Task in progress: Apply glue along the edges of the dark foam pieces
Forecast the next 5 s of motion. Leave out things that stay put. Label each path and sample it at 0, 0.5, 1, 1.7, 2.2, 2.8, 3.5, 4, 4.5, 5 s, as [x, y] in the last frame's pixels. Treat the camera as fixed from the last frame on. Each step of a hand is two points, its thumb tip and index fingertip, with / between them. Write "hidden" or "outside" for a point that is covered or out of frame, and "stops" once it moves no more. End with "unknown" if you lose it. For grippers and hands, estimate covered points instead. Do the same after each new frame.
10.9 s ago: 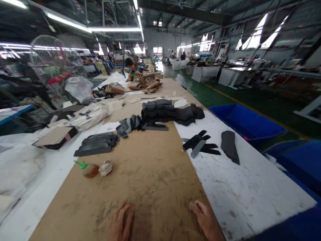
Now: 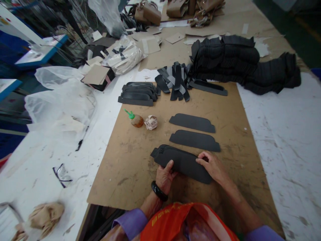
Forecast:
stack of plain dark foam pieces: [182, 163] [174, 183] [173, 193] [170, 204] [161, 211] [168, 223] [275, 200] outside hidden hidden
flat dark foam piece: hidden hidden hidden hidden [193, 181] [196, 186] [185, 185] [185, 185] hidden hidden
left hand: [173, 161]/[169, 156] [167, 175]/[165, 171] [166, 185]/[165, 175] [164, 194]/[163, 179] [157, 194]/[155, 181] [157, 198]/[154, 181] [253, 177]/[238, 160] [149, 139]/[155, 149] [121, 112]/[120, 113] [122, 104]/[126, 107]
right hand: [198, 159]/[200, 160] [213, 156]/[213, 158] [194, 182]/[192, 172] [193, 188]/[191, 187] [206, 183]/[202, 182] [205, 192]/[203, 181] [265, 189]/[261, 177] unknown

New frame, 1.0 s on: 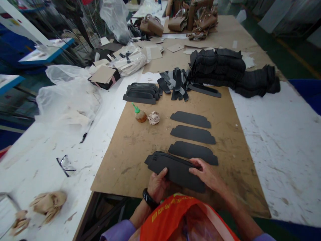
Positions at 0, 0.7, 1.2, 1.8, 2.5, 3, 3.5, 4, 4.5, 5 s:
stack of plain dark foam pieces: [176, 170] [173, 179] [165, 184] [172, 189] [256, 169] [292, 129] hidden hidden hidden hidden
flat dark foam piece: hidden hidden [191, 171] [194, 174] [184, 172] [184, 172] hidden hidden hidden hidden
left hand: [168, 169]/[167, 163] [166, 177]/[164, 166] [160, 178]/[157, 169] [160, 180]/[157, 168] [241, 155]/[229, 145] [160, 118]/[163, 130] [128, 107]/[126, 108] [128, 101]/[131, 104] stops
right hand: [192, 168]/[191, 161] [192, 173]/[189, 174] [203, 169]/[200, 169] [202, 175]/[200, 168] [251, 169]/[249, 162] unknown

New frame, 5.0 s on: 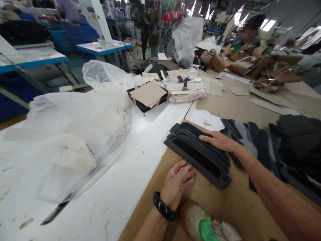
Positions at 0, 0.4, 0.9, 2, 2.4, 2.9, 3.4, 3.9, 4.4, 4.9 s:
stack of foam pieces with black strips: [199, 153] [192, 161] [191, 148] [187, 165] [193, 165] [205, 166] [232, 168] hidden hidden hidden
left hand: [189, 167]/[187, 163] [191, 167]/[193, 163] [190, 164]/[189, 161] [180, 168]/[174, 148] [203, 181]/[209, 151] [205, 178]/[207, 164] [193, 190]/[176, 151] unknown
right hand: [200, 137]/[201, 141] [194, 169]/[195, 149] [199, 159]/[200, 139] [205, 173]/[199, 155] [208, 178]/[202, 154] [221, 182]/[217, 162] outside/[287, 191] unknown

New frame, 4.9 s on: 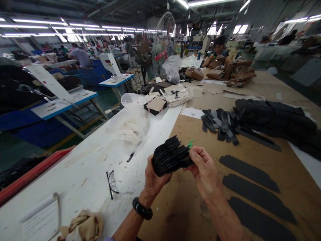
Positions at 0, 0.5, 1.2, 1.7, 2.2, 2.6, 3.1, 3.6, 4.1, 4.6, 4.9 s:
left hand: [169, 169]/[158, 155] [169, 165]/[157, 153] [169, 166]/[157, 152] [168, 167]/[157, 153] [164, 164]/[156, 152] [164, 162]/[156, 150] [165, 160]/[157, 149] [166, 160]/[158, 148] stops
right hand: [192, 151]/[191, 152] [188, 149]/[190, 152] [188, 152]/[188, 159] [186, 153]/[188, 151] [192, 152]/[186, 159] [188, 151]/[187, 150] [188, 148]/[187, 158] [186, 148]/[190, 155] [187, 147]/[185, 153] [186, 145]/[189, 155] [186, 145]/[186, 146]

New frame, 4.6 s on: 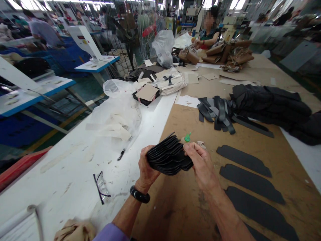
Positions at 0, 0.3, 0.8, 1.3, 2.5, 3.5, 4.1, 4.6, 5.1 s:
stack of foam pieces with black strips: [168, 155] [168, 154] [169, 153] [170, 153] [175, 119] [186, 116] [186, 122] stops
glue bottle with green nozzle: [187, 141] [187, 141] [187, 141] [187, 141] [187, 141] [187, 141] [187, 141] [187, 143] [297, 225]
left hand: [161, 159]/[154, 148] [162, 158]/[153, 147] [164, 157]/[154, 145] [164, 157]/[156, 145] [179, 117]/[178, 115] [190, 116]/[189, 109] [184, 145]/[183, 134] [192, 150]/[185, 142] outside/[293, 224]
right hand: [186, 145]/[189, 157] [185, 145]/[185, 144] [186, 146]/[183, 147] [184, 142]/[187, 151] [219, 163]/[215, 163] [218, 173]/[213, 174] [219, 176]/[214, 177] [223, 187]/[218, 185] [312, 239]/[288, 216]

